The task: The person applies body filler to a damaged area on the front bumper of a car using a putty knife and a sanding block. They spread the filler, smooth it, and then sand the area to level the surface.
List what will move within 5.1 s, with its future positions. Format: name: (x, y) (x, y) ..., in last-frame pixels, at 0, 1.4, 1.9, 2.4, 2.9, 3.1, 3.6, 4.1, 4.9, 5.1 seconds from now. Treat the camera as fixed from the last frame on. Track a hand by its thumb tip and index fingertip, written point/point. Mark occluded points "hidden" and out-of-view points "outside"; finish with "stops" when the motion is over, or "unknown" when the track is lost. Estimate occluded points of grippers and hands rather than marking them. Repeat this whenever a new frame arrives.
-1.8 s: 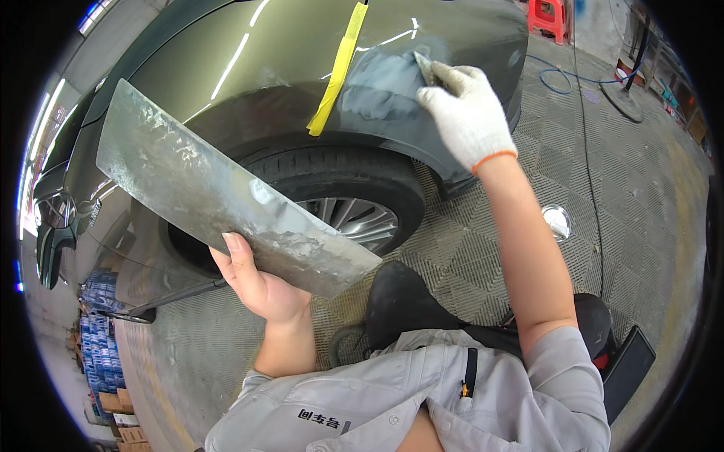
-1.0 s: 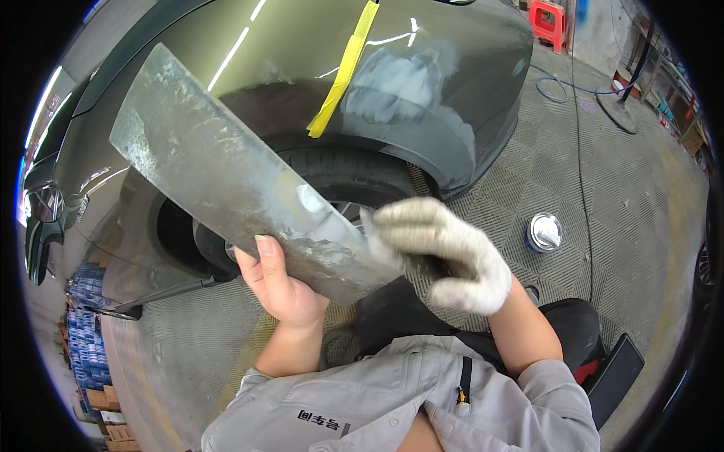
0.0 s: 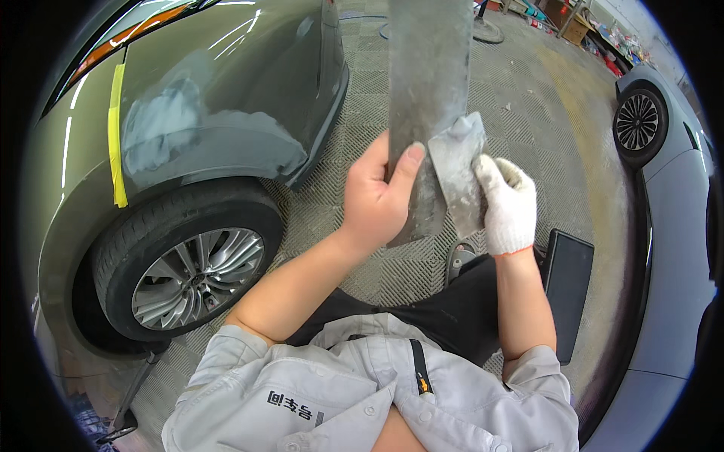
long rectangular metal spreader plate: (429, 96) outside outside outside outside outside outside outside outside outside
small metal putty knife: (462, 172) (527, 13) outside outside outside outside outside outside outside outside
left hand: (417, 148)/(423, 137) outside outside outside outside outside outside outside outside outside
right hand: (478, 163)/(473, 173) (545, 23)/(521, 16) outside outside outside outside (353, 0)/outside (343, 9)/outside outside outside

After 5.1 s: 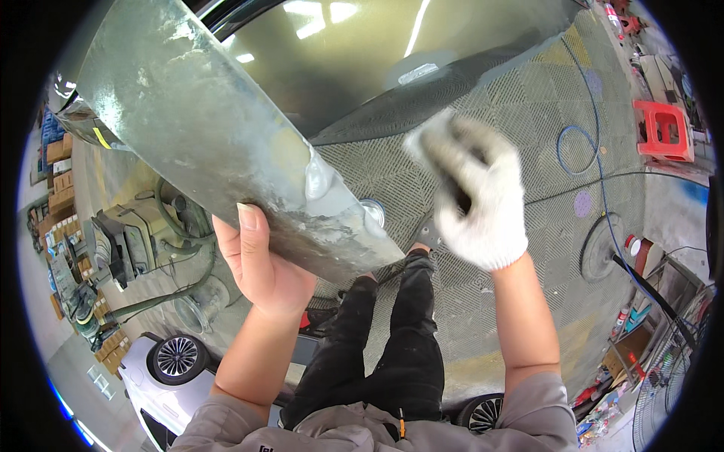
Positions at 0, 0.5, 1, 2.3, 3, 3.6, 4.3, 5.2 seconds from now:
long rectangular metal spreader plate: (221, 147) (230, 163) (233, 162) (205, 183) (206, 181) (193, 187) (192, 193) (186, 197)
small metal putty knife: (436, 153) (435, 87) (446, 126) (417, 86) (414, 91) (421, 103) (419, 92) (423, 121)
left hand: (238, 215)/(231, 160) (245, 227)/(241, 183) (252, 231)/(243, 186) (204, 240)/(224, 184) (207, 241)/(228, 186) (201, 249)/(209, 196) (201, 252)/(212, 200) (191, 254)/(211, 201)
right hand: (446, 189)/(425, 138) (449, 130)/(418, 84) (449, 175)/(428, 125) (405, 121)/(395, 89) (404, 121)/(393, 91) (408, 140)/(406, 100) (410, 129)/(404, 90) (399, 156)/(424, 104)

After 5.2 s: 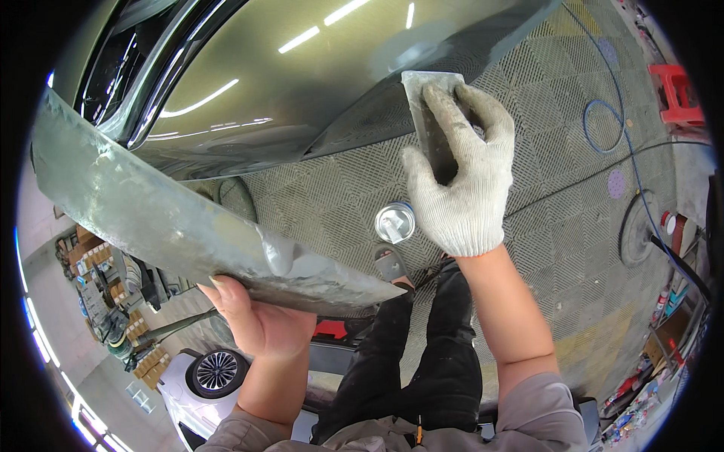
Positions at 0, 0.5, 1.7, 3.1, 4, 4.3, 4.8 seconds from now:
long rectangular metal spreader plate: (187, 229) (182, 232) (646, 234) (402, 434) (222, 445) (180, 371) (263, 308)
small metal putty knife: (433, 113) (414, 155) (570, 345) (517, 425) (361, 447) (267, 414) (378, 220)
left hand: (199, 285)/(213, 231) (195, 285)/(206, 232) (636, 259)/(633, 250) (379, 438)/(403, 425) outside/(247, 446) (198, 396)/(207, 377) (260, 318)/(264, 309)
right hand: (412, 156)/(431, 94) (392, 220)/(409, 141) (582, 345)/(575, 345) (523, 435)/(515, 410) outside/(354, 445) (318, 437)/(268, 427) (383, 230)/(371, 204)

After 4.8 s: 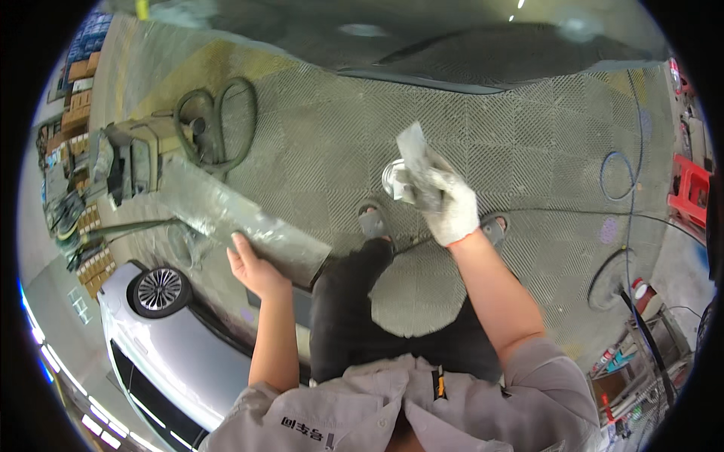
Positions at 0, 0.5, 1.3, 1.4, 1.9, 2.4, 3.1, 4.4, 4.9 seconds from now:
long rectangular metal spreader plate: (241, 223) (253, 167) (265, 144) (265, 144) (268, 140) (265, 143) (263, 151) (562, 84) (589, 133)
small metal putty knife: (417, 160) (406, 105) (398, 82) (392, 80) (400, 90) (397, 95) (362, 159) (543, 155) (606, 168)
left hand: (234, 234)/(241, 225) (245, 166)/(249, 155) (256, 146)/(260, 141) (256, 146)/(261, 140) (258, 143)/(263, 136) (254, 145)/(258, 140) (254, 169)/(257, 144) (535, 117)/(544, 99) (576, 146)/(573, 143)
right hand: (425, 171)/(410, 144) (422, 103)/(411, 84) (417, 80)/(411, 67) (412, 79)/(411, 65) (418, 90)/(417, 74) (410, 94)/(412, 74) (383, 181)/(354, 160) (557, 160)/(552, 150) (611, 180)/(616, 163)

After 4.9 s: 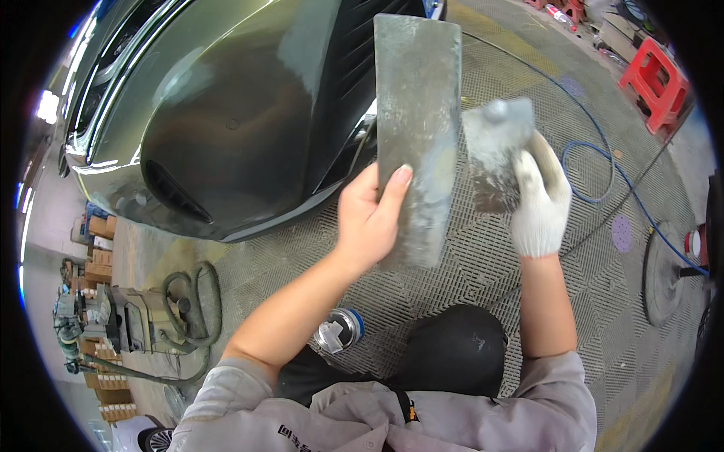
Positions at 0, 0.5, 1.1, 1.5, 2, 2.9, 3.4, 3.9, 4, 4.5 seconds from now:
long rectangular metal spreader plate: (416, 136) (476, 138) (529, 170) (529, 179) (517, 186) (527, 183) (527, 142) (537, 82) (500, 29) hidden
small metal putty knife: (498, 153) (492, 234) (501, 262) (497, 254) (491, 262) (500, 262) (494, 251) (489, 335) (504, 362) hidden
left hand: (407, 166)/(416, 168) (455, 140)/(465, 154) (451, 330)/(457, 296) (352, 82)/(348, 10) (337, 51)/outside (339, 45)/outside (340, 90)/(318, 29) (516, 105)/(507, 123) (471, 75)/(470, 105) unknown
right hand: (510, 158)/(511, 134) (502, 227)/(505, 196) (510, 238)/(507, 230) (512, 231)/(511, 222) (505, 238)/(503, 229) (514, 237)/(511, 228) (508, 222)/(502, 209) (501, 299)/(498, 279) (522, 328)/(508, 303) unknown

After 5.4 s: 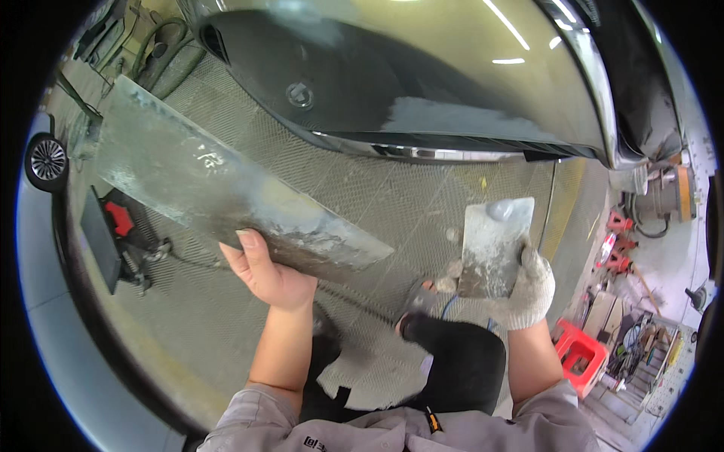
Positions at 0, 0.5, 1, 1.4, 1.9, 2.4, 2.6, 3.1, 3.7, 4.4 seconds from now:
long rectangular metal spreader plate: (232, 192) (246, 162) (224, 181) (244, 175) (249, 175) (257, 164) (281, 154) (337, 160) (470, 212) (472, 111)
small metal putty knife: (496, 246) (464, 164) (468, 143) (470, 135) (471, 126) (465, 120) (471, 175) (432, 214) (413, 285) (413, 285)
left hand: (237, 238)/(230, 200) (234, 191)/(230, 160) (223, 204)/(222, 182) (254, 203)/(253, 185) (261, 206)/(258, 182) (270, 193)/(273, 173) (292, 191)/(297, 173) (334, 192)/(342, 171) (453, 230)/(469, 218) (403, 124)/(435, 97)
right hand: (537, 256)/(482, 211) (454, 188)/(463, 153) (458, 154)/(457, 125) (464, 150)/(461, 128) (469, 141)/(460, 124) (456, 141)/(449, 116) (450, 186)/(455, 166) (422, 238)/(424, 198) (499, 236)/(486, 207) (523, 114)/(482, 83)

